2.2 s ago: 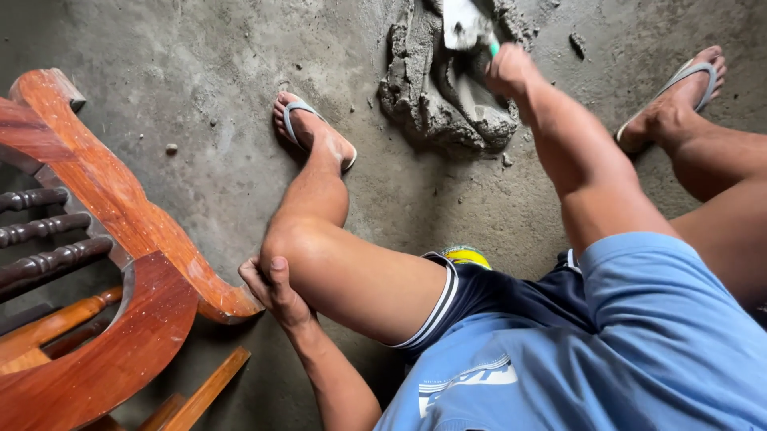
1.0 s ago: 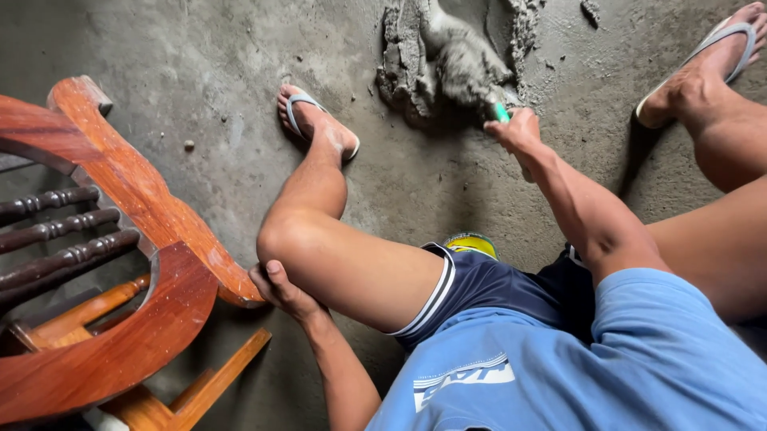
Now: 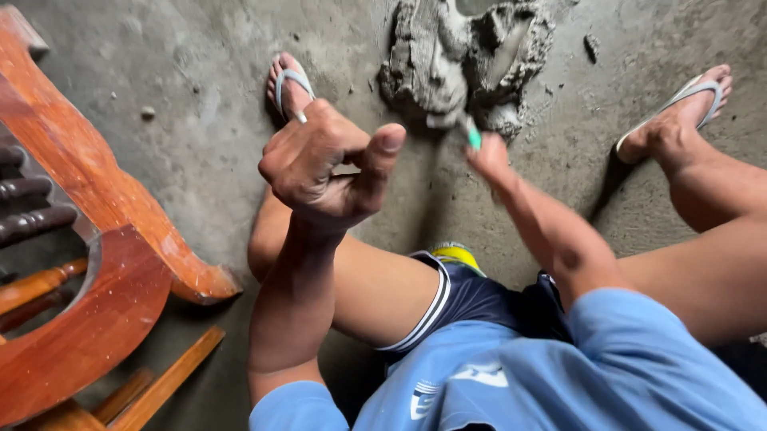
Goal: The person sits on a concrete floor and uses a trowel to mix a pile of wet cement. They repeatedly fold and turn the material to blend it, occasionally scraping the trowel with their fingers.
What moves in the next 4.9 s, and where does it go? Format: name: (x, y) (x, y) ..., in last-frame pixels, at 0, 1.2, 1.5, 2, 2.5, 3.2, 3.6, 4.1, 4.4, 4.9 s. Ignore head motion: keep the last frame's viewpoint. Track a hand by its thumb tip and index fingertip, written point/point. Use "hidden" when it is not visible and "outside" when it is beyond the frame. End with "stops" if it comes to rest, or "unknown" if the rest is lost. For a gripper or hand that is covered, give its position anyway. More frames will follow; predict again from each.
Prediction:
metal trowel with green handle: (463, 120) (438, 84) (454, 81) (420, 170) (418, 30) (397, 179) (415, 90) (391, 78) (410, 65) (414, 100)
left hand: (387, 131)/(360, 169) (343, 154)/(341, 180) (321, 155)/(320, 185) (316, 164)/(321, 186) (284, 179)/(286, 202) (292, 182)/(290, 204) (286, 188)/(285, 209) (295, 165)/(287, 195) (296, 170)/(291, 199) (309, 165)/(301, 193)
right hand: (469, 146)/(473, 155) (429, 117)/(438, 120) (450, 98)/(453, 115) (418, 201)/(429, 202) (400, 58)/(406, 68) (401, 208)/(408, 213) (406, 113)/(414, 127) (379, 106)/(392, 118) (407, 81)/(403, 105) (419, 127)/(413, 160)

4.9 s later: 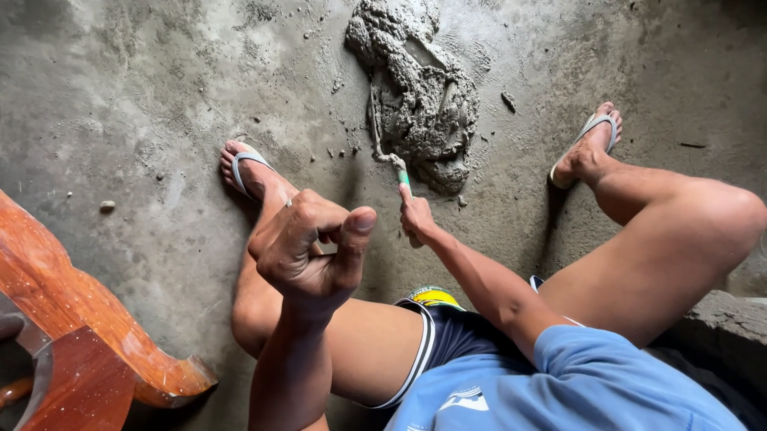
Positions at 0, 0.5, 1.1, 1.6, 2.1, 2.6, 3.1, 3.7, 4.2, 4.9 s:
metal trowel with green handle: (393, 159) (389, 167) (392, 188) (396, 187) (438, 156) (471, 236) (444, 126) (462, 169) (530, 146) (425, 130)
left hand: (368, 205)/(351, 237) (361, 221)/(343, 252) (359, 220)/(352, 249) (359, 203)/(350, 240) (379, 223)/(365, 245) (414, 203)/(395, 226) (400, 224)/(387, 242) (417, 205)/(399, 230) (454, 213)/(429, 228) (457, 223)/(431, 238)
right hand: (401, 183)/(401, 212) (396, 191)/(400, 218) (409, 207)/(415, 233) (402, 205)/(411, 234) (419, 175)/(430, 189) (442, 244)/(444, 250) (411, 134)/(410, 128) (461, 215)/(462, 201) (513, 165)/(522, 175) (434, 156)/(434, 163)

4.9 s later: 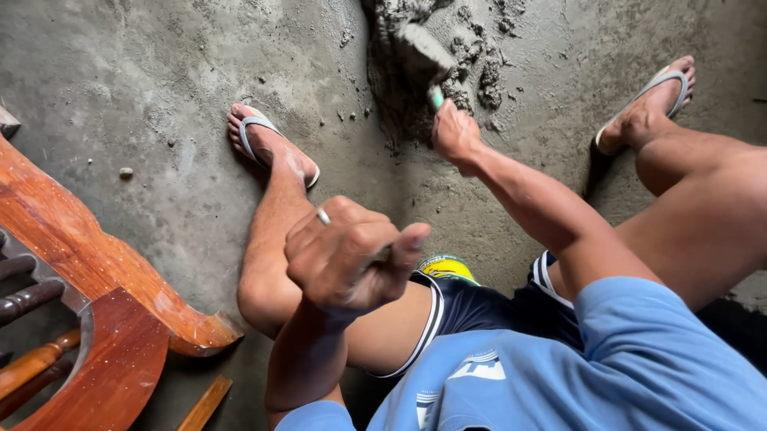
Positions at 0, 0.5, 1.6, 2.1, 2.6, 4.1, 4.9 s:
metal trowel with green handle: (434, 81) (520, 116) (438, 119) (499, 139) (425, 75) (408, 119) (405, 130)
left hand: (422, 230)/(396, 241) (402, 225)/(378, 233) (413, 214)/(386, 225) (425, 208)/(393, 218) (425, 208)/(397, 218) (291, 369)/(307, 349) (279, 356)/(300, 340)
right hand: (444, 113)/(444, 120) (500, 155)/(508, 161) (448, 161)/(449, 154) (482, 176)/(483, 179) (429, 115)/(426, 119) (410, 151)/(423, 163) (417, 159)/(427, 180)

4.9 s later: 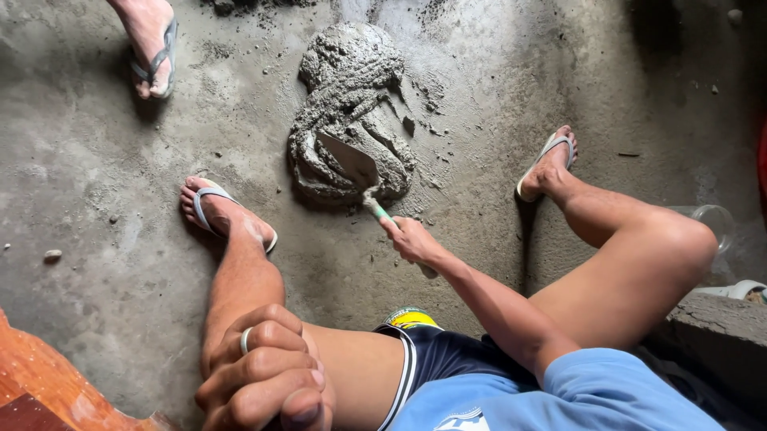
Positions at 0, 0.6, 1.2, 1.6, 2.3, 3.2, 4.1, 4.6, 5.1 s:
metal trowel with green handle: (368, 194) (404, 198) (392, 174) (460, 154) (426, 146) (439, 173) (463, 171) (414, 206) (372, 165)
left hand: (301, 391)/(312, 381) (299, 342)/(304, 338) (258, 321)/(270, 326) (344, 326)/(339, 327) (380, 307)/(372, 315) (374, 272)/(362, 287) (384, 257)/(378, 272) (395, 256)/(387, 265) (374, 251)/(360, 265)
right hand: (381, 219)/(393, 237) (417, 215)/(420, 240) (400, 192)/(403, 211) (451, 181)/(457, 188) (446, 168)/(443, 180) (446, 202)/(451, 207) (456, 205)/(463, 212) (398, 233)/(404, 239) (384, 213)/(387, 208)

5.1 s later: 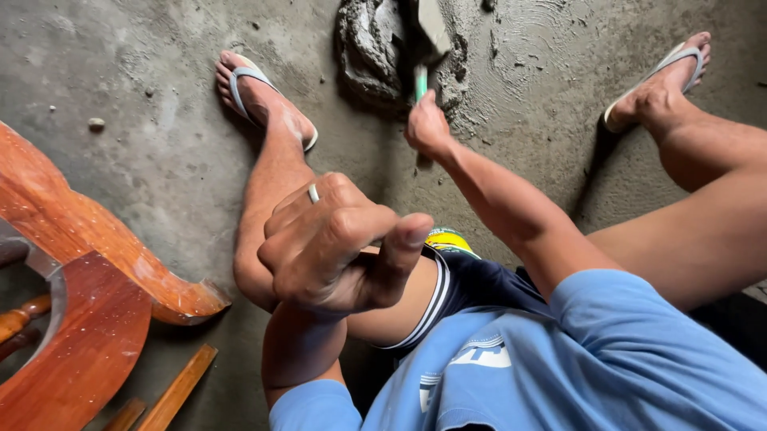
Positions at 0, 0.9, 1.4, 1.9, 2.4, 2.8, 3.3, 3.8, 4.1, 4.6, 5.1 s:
metal trowel with green handle: (424, 60) (445, 132) (397, 53) outside outside outside (462, 32) outside outside outside (430, 64)
left hand: (421, 222)/(397, 228) (427, 168)/(408, 188) (408, 154)/(398, 174) (438, 97)/(423, 105) (498, 91)/(499, 60) (518, 79)/(525, 62) (518, 153)/(548, 120) (489, 193)/(517, 147) (467, 208)/(495, 170) (479, 209)/(505, 170) (475, 190)/(501, 129)
right hand: (428, 123)/(433, 118) (416, 153)/(428, 166) (374, 115)/(386, 120) (539, 7)/(548, 11) outside outside (501, 71)/(489, 55) outside outside outside (456, 119)/(446, 95)

